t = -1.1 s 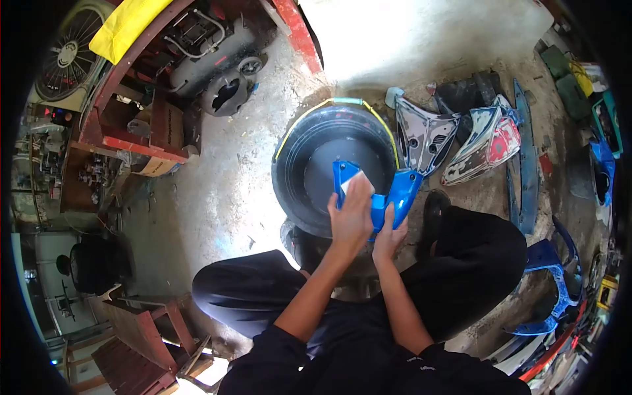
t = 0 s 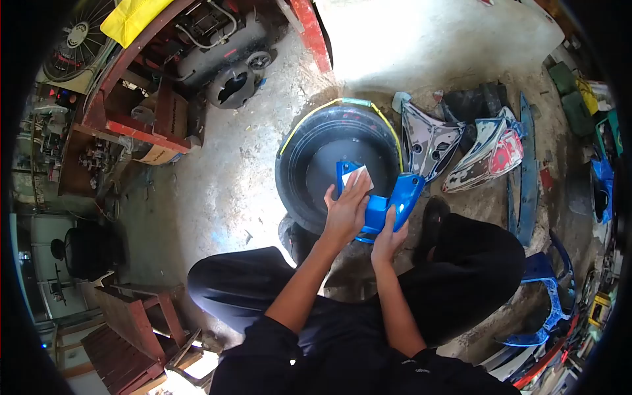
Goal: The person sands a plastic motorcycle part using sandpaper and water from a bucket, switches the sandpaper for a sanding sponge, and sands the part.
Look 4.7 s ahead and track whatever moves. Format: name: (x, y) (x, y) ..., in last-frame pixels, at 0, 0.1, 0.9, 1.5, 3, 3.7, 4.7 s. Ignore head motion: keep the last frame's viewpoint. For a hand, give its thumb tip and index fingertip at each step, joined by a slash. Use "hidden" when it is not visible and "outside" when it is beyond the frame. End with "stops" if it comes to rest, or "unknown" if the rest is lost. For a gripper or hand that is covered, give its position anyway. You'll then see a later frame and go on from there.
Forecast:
small pale sandpaper piece: (357, 181) (364, 200) (332, 185) (347, 212) (350, 197) (339, 188) (365, 221)
left hand: (365, 200)/(369, 179) (370, 225)/(377, 203) (351, 208)/(348, 190) (364, 231)/(359, 209) (372, 214)/(364, 192) (352, 207)/(343, 187) (371, 239)/(373, 217)
right hand: (394, 212)/(391, 211) (393, 207)/(391, 206) (394, 208)/(391, 207) (394, 208)/(391, 207) (394, 208)/(391, 209) (395, 209)/(392, 208) (402, 198)/(390, 208)

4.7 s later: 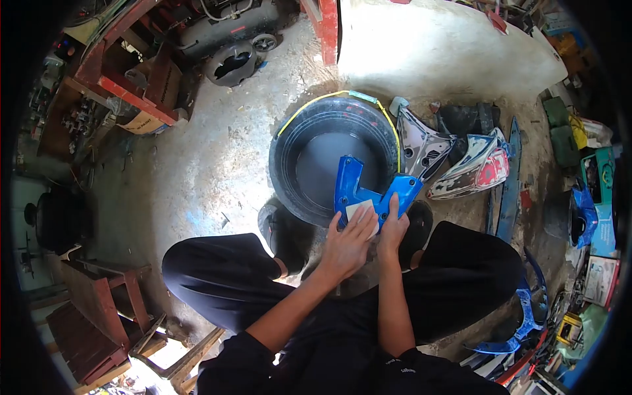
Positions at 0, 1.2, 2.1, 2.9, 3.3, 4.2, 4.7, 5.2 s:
small pale sandpaper piece: (360, 212) (344, 205) (365, 192) (361, 199) (346, 191) (361, 213) (353, 207) (356, 208)
left hand: (365, 231)/(369, 209) (360, 227)/(353, 199) (369, 203)/(364, 182) (363, 213)/(361, 195) (350, 204)/(349, 188) (365, 232)/(368, 209) (359, 224)/(357, 206) (364, 226)/(366, 206)

